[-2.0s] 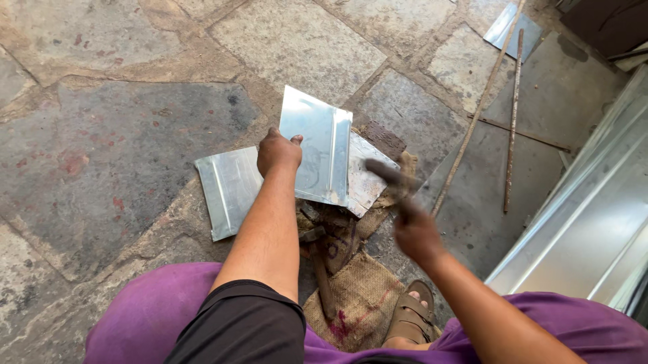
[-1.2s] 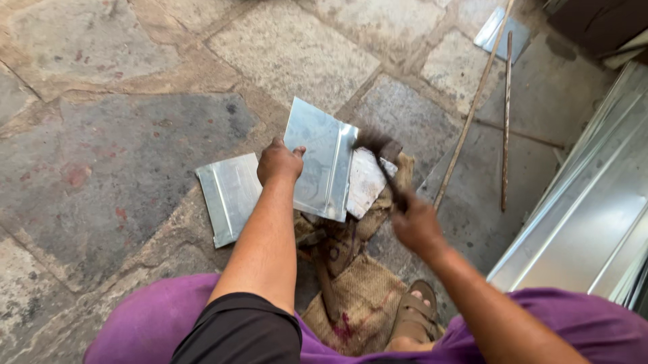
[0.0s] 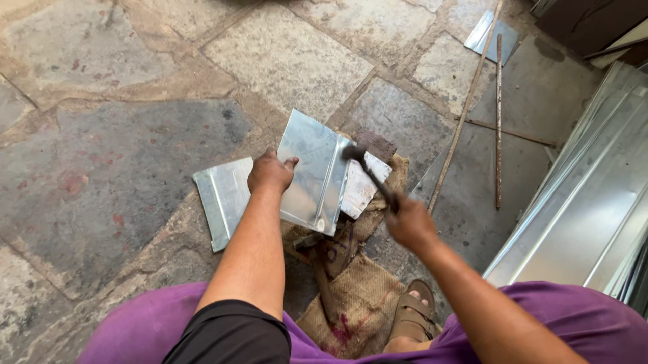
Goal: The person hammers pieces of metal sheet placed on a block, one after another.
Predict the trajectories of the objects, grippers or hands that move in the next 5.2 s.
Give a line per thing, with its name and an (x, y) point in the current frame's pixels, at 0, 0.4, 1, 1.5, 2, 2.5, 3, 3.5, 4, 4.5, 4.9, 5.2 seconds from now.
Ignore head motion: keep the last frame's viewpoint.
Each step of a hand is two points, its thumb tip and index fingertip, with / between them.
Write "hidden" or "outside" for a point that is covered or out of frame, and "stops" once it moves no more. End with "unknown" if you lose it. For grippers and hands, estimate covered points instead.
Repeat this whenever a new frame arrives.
shiny ribbed metal sheet: (314, 173) (317, 180) (316, 185) (314, 188) stops
ball-peen hammer: (371, 174) (458, 193) (526, 184) (462, 97) (387, 134) (373, 172) (391, 168) (479, 126) (464, 93) (403, 121) (383, 168) (467, 96)
left hand: (297, 161)/(277, 157) (299, 167)/(279, 161) (298, 174)/(276, 172) (296, 177)/(275, 176) stops
right hand: (391, 208)/(390, 204) (417, 194)/(418, 198) (434, 172)/(440, 181) (422, 158)/(425, 162) (396, 181)/(397, 175) (387, 201)/(387, 192) (398, 195)/(399, 176) (434, 162)/(429, 162) (434, 151)/(427, 162) (406, 164)/(406, 172) (389, 186)/(392, 193) (436, 155)/(430, 165)

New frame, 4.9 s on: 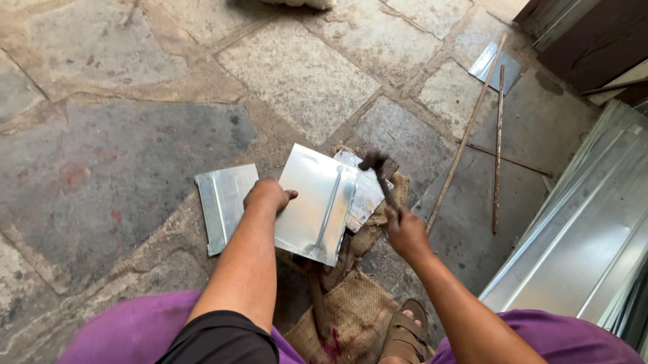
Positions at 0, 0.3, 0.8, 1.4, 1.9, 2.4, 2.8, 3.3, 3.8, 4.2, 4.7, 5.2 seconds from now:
shiny ribbed metal sheet: (315, 204) (315, 202) (317, 198) (317, 196) (316, 194) (318, 196) (317, 194) (319, 192) stops
ball-peen hammer: (383, 182) (469, 118) (420, 127) (431, 125) (389, 166) (384, 181) (451, 158) (477, 122) (426, 126) (381, 183) (390, 189) (449, 169)
left hand: (297, 191)/(274, 186) (298, 191)/(274, 186) (302, 189)/(277, 185) (301, 188)/(276, 185) (299, 186)/(277, 186) (300, 184)/(279, 187) (301, 186)/(279, 188) (302, 183)/(281, 186) stops
right hand: (388, 201)/(391, 207) (437, 174)/(430, 183) (416, 176)/(414, 182) (421, 176)/(417, 183) (395, 195)/(397, 203) (393, 205)/(395, 206) (419, 185)/(416, 192) (433, 176)/(432, 182) (417, 178)/(418, 186) (392, 208)/(393, 211) (396, 206)/(400, 208) (420, 195)/(418, 197)

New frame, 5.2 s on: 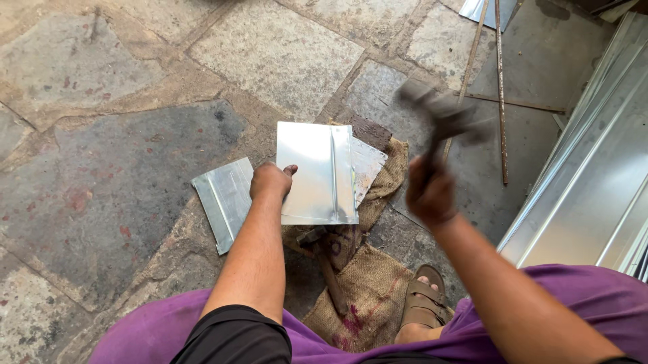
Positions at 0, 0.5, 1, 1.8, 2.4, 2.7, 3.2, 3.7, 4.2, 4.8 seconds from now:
ball-peen hammer: (440, 133) (458, 88) (409, 96) (421, 115) (450, 137) (391, 132) (372, 160) (470, 121) (450, 93) (460, 89)
left hand: (296, 167)/(276, 173) (288, 161)/(270, 163) (288, 159)/(271, 163) (283, 160)/(271, 165) (289, 161)/(273, 167) (287, 159)/(272, 164) (285, 157)/(272, 164) (288, 160)/(275, 168) (288, 160)/(275, 168) (301, 166)/(274, 166)
right hand: (413, 166)/(412, 167) (417, 149)/(418, 154) (409, 153)/(412, 160) (398, 152)/(402, 152) (414, 169)/(413, 168) (402, 173)/(403, 172) (388, 185)/(391, 188) (427, 147)/(426, 147) (417, 140)/(421, 146) (422, 136)/(424, 145)

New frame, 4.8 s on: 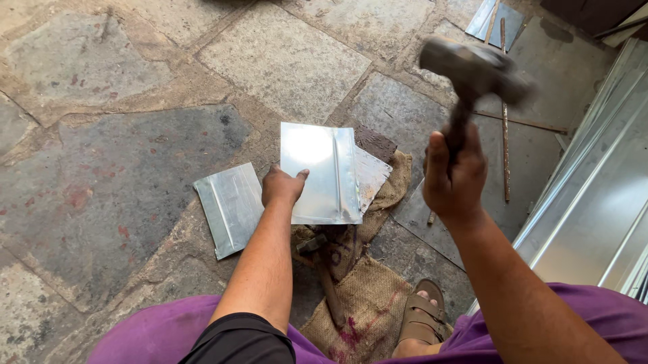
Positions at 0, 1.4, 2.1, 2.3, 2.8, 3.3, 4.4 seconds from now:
ball-peen hammer: (465, 103) (377, 188) (377, 174) (427, 110) (391, 144) (376, 180) (377, 189)
right hand: (427, 147)/(429, 156) (385, 193)/(388, 196) (386, 195)/(392, 198) (415, 156)/(418, 161) (394, 176)/(397, 179) (386, 200)/(388, 202) (388, 199)/(390, 201)

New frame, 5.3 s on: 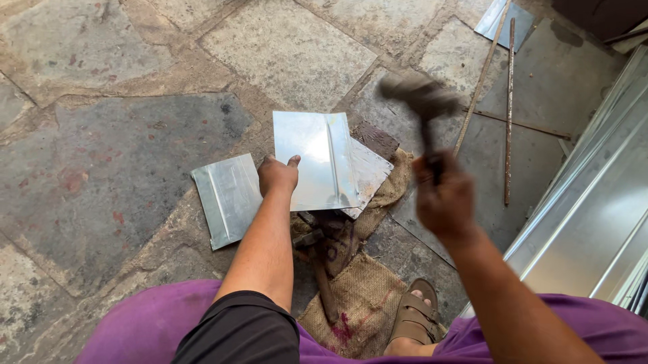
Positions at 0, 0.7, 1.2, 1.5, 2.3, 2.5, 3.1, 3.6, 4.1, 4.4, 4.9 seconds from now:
shiny ribbed metal sheet: (315, 162) (312, 161) (311, 158) (310, 159) (311, 162) (315, 174) (319, 172) (306, 175) (306, 165) (306, 163) (331, 159)
ball-peen hammer: (425, 119) (462, 136) (403, 156) (395, 197) (376, 186) (381, 172) (386, 183) (397, 219) (391, 256) (410, 274) (410, 274)
left hand: (298, 157)/(273, 164) (295, 157)/(270, 162) (293, 154)/(269, 160) (293, 155)/(267, 160) (294, 159)/(268, 157) (296, 170)/(277, 166) (296, 167)/(281, 164) (281, 158)/(280, 163) (278, 152)/(281, 160) (279, 151)/(282, 157) (304, 145)/(307, 152)
right hand: (416, 168)/(421, 172) (421, 178)/(423, 183) (401, 191)/(404, 192) (387, 209)/(386, 199) (381, 207)/(389, 209) (382, 196)/(389, 200) (391, 203)/(400, 201) (383, 206)/(386, 214) (387, 254)/(389, 256) (408, 224)/(410, 223) (363, 198)/(356, 192)

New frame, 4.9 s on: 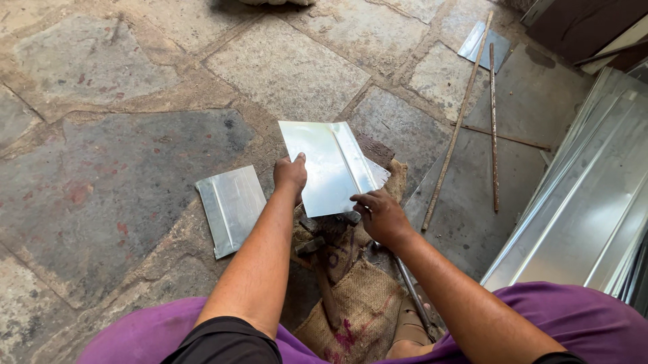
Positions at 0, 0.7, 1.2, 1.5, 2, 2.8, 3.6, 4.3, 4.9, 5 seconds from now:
shiny ribbed metal sheet: (328, 168) (330, 149) (345, 136) (338, 134) (344, 131) (326, 123) (336, 141) (307, 122) (323, 165) (323, 168)
ball-peen hammer: (407, 283) (407, 283) (407, 283) (407, 283) (407, 283) (407, 283) (407, 283) (407, 283) (406, 270) (408, 267)
left hand: (302, 155)/(305, 162) (302, 141)/(293, 149) (318, 129)/(318, 141) (308, 130)/(310, 147) (317, 124)/(319, 130) (299, 120)/(304, 134) (307, 131)/(311, 139) (273, 116)/(275, 132) (300, 146)/(302, 153) (300, 150)/(303, 156)
right hand: (359, 204)/(353, 199) (390, 181)/(382, 181) (394, 175)/(386, 172) (436, 154)/(430, 154) (429, 152)/(422, 151) (426, 153)/(420, 154) (387, 177)/(378, 169) (477, 164)/(509, 166) (390, 262)/(394, 256) (387, 271)/(392, 264)

